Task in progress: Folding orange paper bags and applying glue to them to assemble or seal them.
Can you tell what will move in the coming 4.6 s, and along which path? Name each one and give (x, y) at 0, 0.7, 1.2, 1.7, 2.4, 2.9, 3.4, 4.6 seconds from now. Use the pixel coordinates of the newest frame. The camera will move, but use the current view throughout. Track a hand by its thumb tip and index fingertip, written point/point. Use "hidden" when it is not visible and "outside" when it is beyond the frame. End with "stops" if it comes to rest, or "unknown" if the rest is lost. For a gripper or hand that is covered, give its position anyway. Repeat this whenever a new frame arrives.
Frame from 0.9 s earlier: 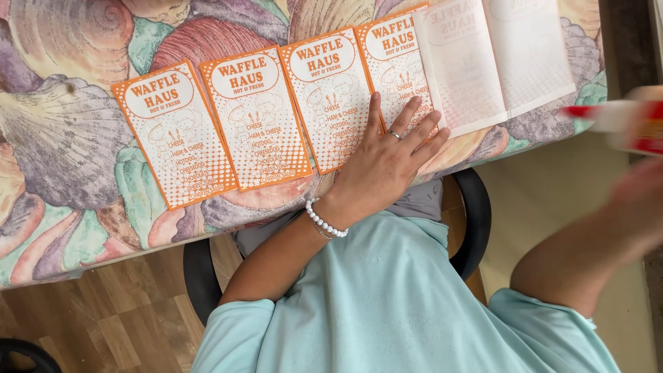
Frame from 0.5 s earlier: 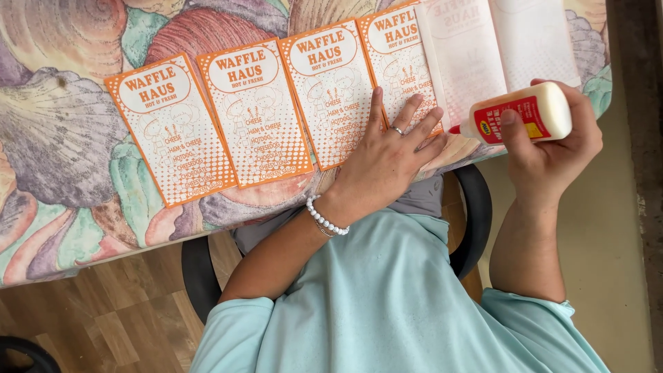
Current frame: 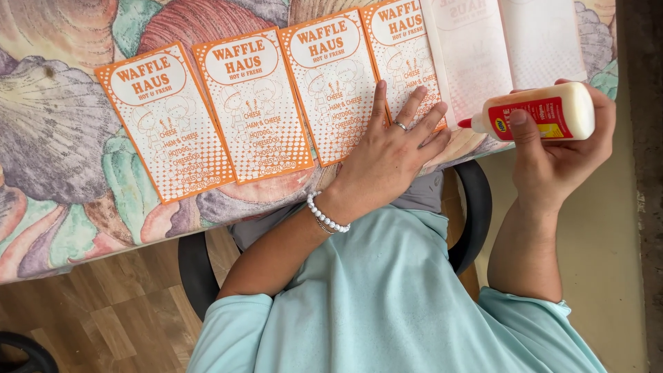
white glue bottle with red label and nozzle: (535, 115) (527, 114) (541, 109) (579, 97) (619, 83) hidden hidden (524, 93)
right hand: (514, 110)/(563, 94) (510, 109)/(552, 96) (525, 102)/(572, 91) (568, 85)/(615, 74) (633, 69)/(652, 61) unknown

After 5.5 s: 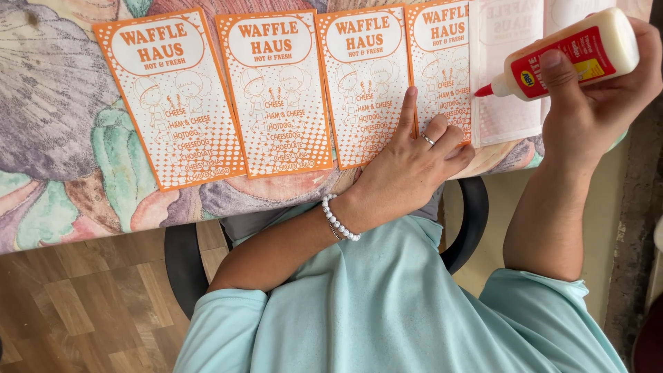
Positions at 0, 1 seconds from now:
white glue bottle with red label and nozzle: (567, 59) outside
right hand: (547, 49)/(600, 34) outside

